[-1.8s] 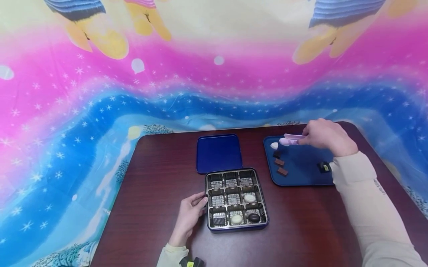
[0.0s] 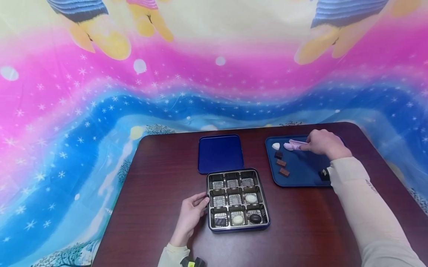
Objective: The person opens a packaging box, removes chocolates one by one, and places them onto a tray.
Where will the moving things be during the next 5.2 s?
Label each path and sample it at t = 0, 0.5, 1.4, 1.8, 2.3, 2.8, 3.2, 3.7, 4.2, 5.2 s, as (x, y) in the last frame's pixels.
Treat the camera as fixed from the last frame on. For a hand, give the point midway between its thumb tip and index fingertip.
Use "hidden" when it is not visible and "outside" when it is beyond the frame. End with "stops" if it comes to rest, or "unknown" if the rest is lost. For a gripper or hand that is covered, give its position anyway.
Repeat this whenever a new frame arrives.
lilac plastic tongs: (298, 145) (297, 143) (284, 140) (272, 145) (260, 155) (259, 180) (260, 193) (257, 196) stops
right hand: (306, 148) (306, 145) (293, 144) (284, 149) (271, 158) (271, 184) (274, 195) (267, 196) (256, 197) (257, 197)

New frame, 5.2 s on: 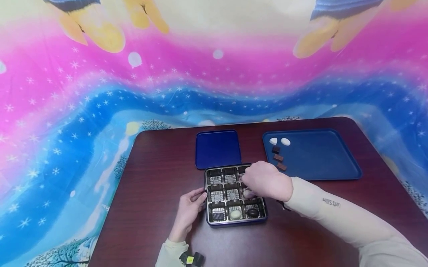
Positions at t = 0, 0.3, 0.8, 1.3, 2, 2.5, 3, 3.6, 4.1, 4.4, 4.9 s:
lilac plastic tongs: (252, 193) (253, 192) (253, 190) (255, 183) (276, 158) (291, 146) (297, 144) stops
white oval chocolate: (247, 193) (247, 193) (247, 191) (247, 185) (265, 158) (281, 147) (289, 144) (288, 148) stops
right hand: (254, 192) (256, 193) (263, 186) (269, 181) (288, 163) (300, 151) (308, 147) (304, 150) stops

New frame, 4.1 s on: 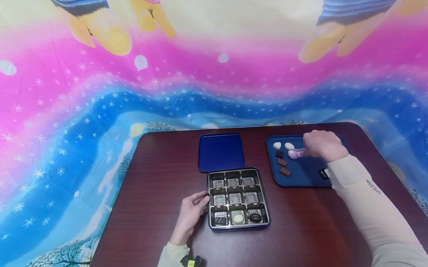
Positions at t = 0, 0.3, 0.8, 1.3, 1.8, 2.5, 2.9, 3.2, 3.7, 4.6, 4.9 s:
lilac plastic tongs: (299, 153) (299, 153) (299, 151) (295, 145) (276, 156) (267, 200) (262, 213) (260, 215) (257, 217) (265, 203) (276, 179)
dark oval chocolate: (255, 217) (255, 217) (255, 217) (255, 217) (255, 217) (255, 217) (255, 217) (255, 217) (255, 217) (255, 203) (265, 178)
right hand: (309, 155) (308, 155) (309, 155) (304, 152) (289, 162) (280, 204) (277, 214) (275, 211) (269, 213) (282, 205) (290, 186)

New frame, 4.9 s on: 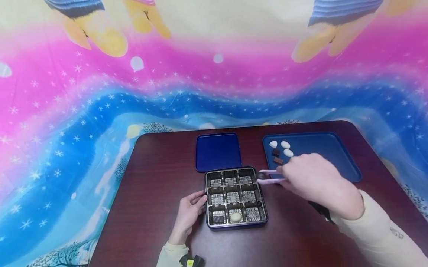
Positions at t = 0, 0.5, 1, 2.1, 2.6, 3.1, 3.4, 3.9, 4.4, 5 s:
lilac plastic tongs: (272, 177) (293, 151) (297, 156) (297, 151) (265, 172) (245, 205) (244, 212) (238, 213) stops
dark oval chocolate: (261, 176) (283, 151) (289, 158) stops
right hand: (286, 183) (304, 159) (306, 159) (307, 158) (276, 175) (257, 208) (258, 213) (249, 212) (246, 214) (253, 211)

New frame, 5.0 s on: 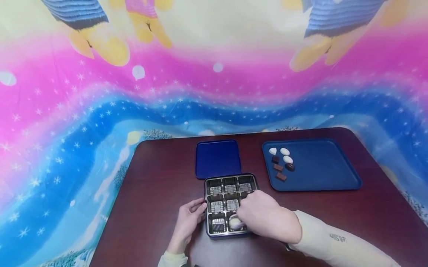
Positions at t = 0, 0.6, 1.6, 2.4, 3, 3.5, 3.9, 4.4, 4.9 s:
lilac plastic tongs: (239, 222) (243, 216) (295, 170) (304, 175) (305, 177) (287, 182) (270, 187) (237, 219) (228, 226)
white oval chocolate: (235, 222) (237, 218) (284, 170) (296, 178) stops
right hand: (253, 218) (262, 218) (307, 178) (314, 180) (314, 181) unknown

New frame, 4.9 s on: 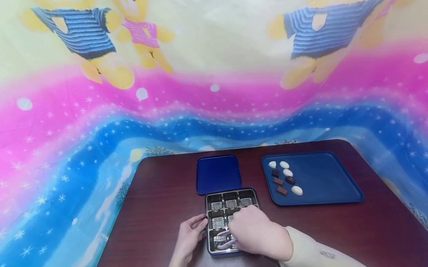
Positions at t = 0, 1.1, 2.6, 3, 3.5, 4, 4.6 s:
lilac plastic tongs: (228, 239) hidden (242, 204) (269, 177) (299, 161) (308, 170) (307, 174)
dark striped rectangular chocolate: (221, 244) hidden (233, 203) (261, 175) (291, 159) (301, 169) (301, 174)
right hand: (241, 239) (227, 242) (256, 208) (284, 184) (310, 168) (319, 175) (317, 177)

